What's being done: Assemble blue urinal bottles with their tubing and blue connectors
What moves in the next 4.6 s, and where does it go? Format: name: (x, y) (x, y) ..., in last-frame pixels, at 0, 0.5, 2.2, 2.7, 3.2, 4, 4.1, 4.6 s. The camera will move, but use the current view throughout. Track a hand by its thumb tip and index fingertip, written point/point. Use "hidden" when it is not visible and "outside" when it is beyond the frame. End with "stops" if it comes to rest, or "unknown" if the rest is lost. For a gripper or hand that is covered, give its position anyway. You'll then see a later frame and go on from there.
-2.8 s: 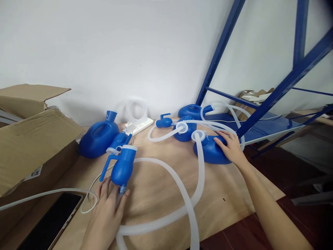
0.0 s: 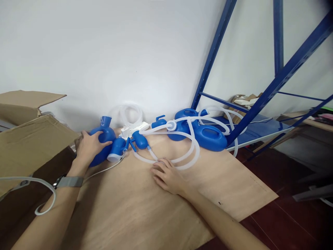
blue urinal bottle: (98, 144) (104, 133) (139, 173) (129, 187) (117, 192) stops
blue connector cup with handle: (118, 148) (118, 148) (153, 192) (156, 171) (153, 170) (166, 174) (168, 175) (168, 170)
coiled white corrugated tube: (128, 115) (124, 108) (211, 135) (203, 145) (198, 146) (196, 140) stops
translucent cap with strap: (114, 158) (114, 158) (139, 210) (138, 175) (135, 175) (138, 212) (138, 210) (136, 202)
white sealing ring: hidden hidden hidden hidden hidden hidden (156, 177) (153, 170)
left hand: (113, 138)/(102, 131) (105, 124)/(101, 118) (133, 153)/(138, 147) (134, 168)/(141, 158) (129, 172)/(146, 159) (150, 195)/(150, 181) (143, 189)/(144, 189) (133, 184)/(137, 188)
right hand: (154, 176)/(150, 171) (154, 177)/(149, 172) (161, 181)/(157, 166) (171, 159)/(162, 157) (166, 156)/(160, 155) unknown

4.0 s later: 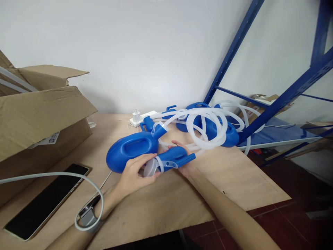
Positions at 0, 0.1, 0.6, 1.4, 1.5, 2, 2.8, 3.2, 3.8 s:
blue connector cup with handle: (174, 153) (175, 154) (174, 151) (174, 153) (170, 156) (178, 158) (157, 160) (146, 154) (148, 155)
coiled white corrugated tube: (206, 129) (206, 129) (206, 128) (208, 129) (207, 130) (206, 126) (212, 140) (202, 134) (202, 128)
translucent cap with strap: (150, 167) (150, 165) (144, 157) (160, 164) stops
white sealing ring: hidden (162, 158) (159, 152) (158, 154) (155, 159) (154, 170) (150, 177) stops
left hand: (156, 169)/(157, 158) (150, 163)/(151, 164) (141, 157)/(145, 162) (150, 164)/(156, 158) (158, 170)/(159, 167) (159, 175)/(150, 182) (151, 163)/(142, 149) (140, 155)/(133, 150) (142, 157)/(135, 154)

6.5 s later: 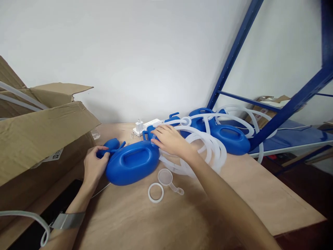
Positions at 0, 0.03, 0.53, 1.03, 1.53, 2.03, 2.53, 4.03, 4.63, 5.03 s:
blue urinal bottle: (133, 163) (133, 163) (134, 163) (135, 164) (136, 164) (135, 165) (136, 165) (138, 169) stops
coiled white corrugated tube: (205, 153) (205, 153) (205, 154) (206, 160) (208, 166) (218, 172) (213, 173) stops
left hand: (108, 150)/(108, 148) (108, 149)/(108, 148) (130, 159)/(130, 145) (127, 157)/(130, 147) (126, 156)/(130, 147) (126, 157)/(129, 146) (126, 157)/(128, 147) (166, 148)/(162, 141) stops
right hand: (151, 139)/(151, 134) (151, 139)/(152, 136) (144, 137)/(148, 136) unknown

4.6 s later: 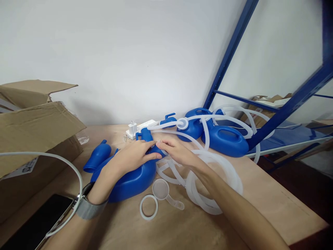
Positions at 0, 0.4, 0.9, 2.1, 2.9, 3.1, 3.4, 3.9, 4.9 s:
right hand: (155, 142)/(162, 152) (156, 143)/(164, 150) (157, 143)/(166, 150) (158, 143)/(166, 149) (158, 143)/(166, 150) (158, 143)/(165, 149) (158, 144)/(166, 150) (158, 144)/(167, 150) (160, 153)/(162, 157)

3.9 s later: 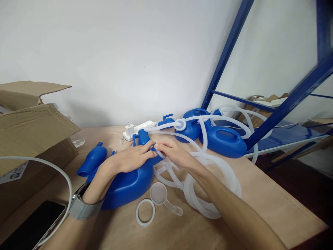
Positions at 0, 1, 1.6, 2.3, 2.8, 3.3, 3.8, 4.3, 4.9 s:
left hand: (155, 153)/(157, 154) (161, 155)/(157, 147) (159, 154)/(157, 145) (158, 154)/(158, 151) (160, 157)/(157, 150) (161, 157)/(157, 151) (160, 158)/(157, 151) (161, 158)/(158, 153) (161, 160)/(157, 156)
right hand: (155, 146)/(164, 152) (157, 155)/(159, 159) (156, 149)/(161, 158) (150, 144)/(160, 157) (151, 143)/(161, 155) (162, 163)/(163, 159) (153, 150)/(165, 157) (152, 145)/(164, 155) (165, 163)/(164, 157)

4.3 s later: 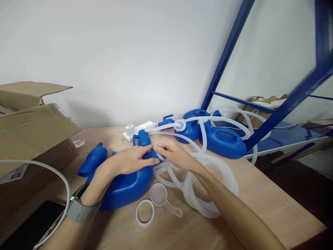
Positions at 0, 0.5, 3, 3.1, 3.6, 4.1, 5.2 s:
blue urinal bottle: (126, 185) (125, 186) hidden hidden (123, 188) hidden (133, 178)
right hand: (152, 146)/(164, 156) (164, 164)/(163, 158) (167, 179)/(164, 178) (170, 177)/(164, 175) unknown

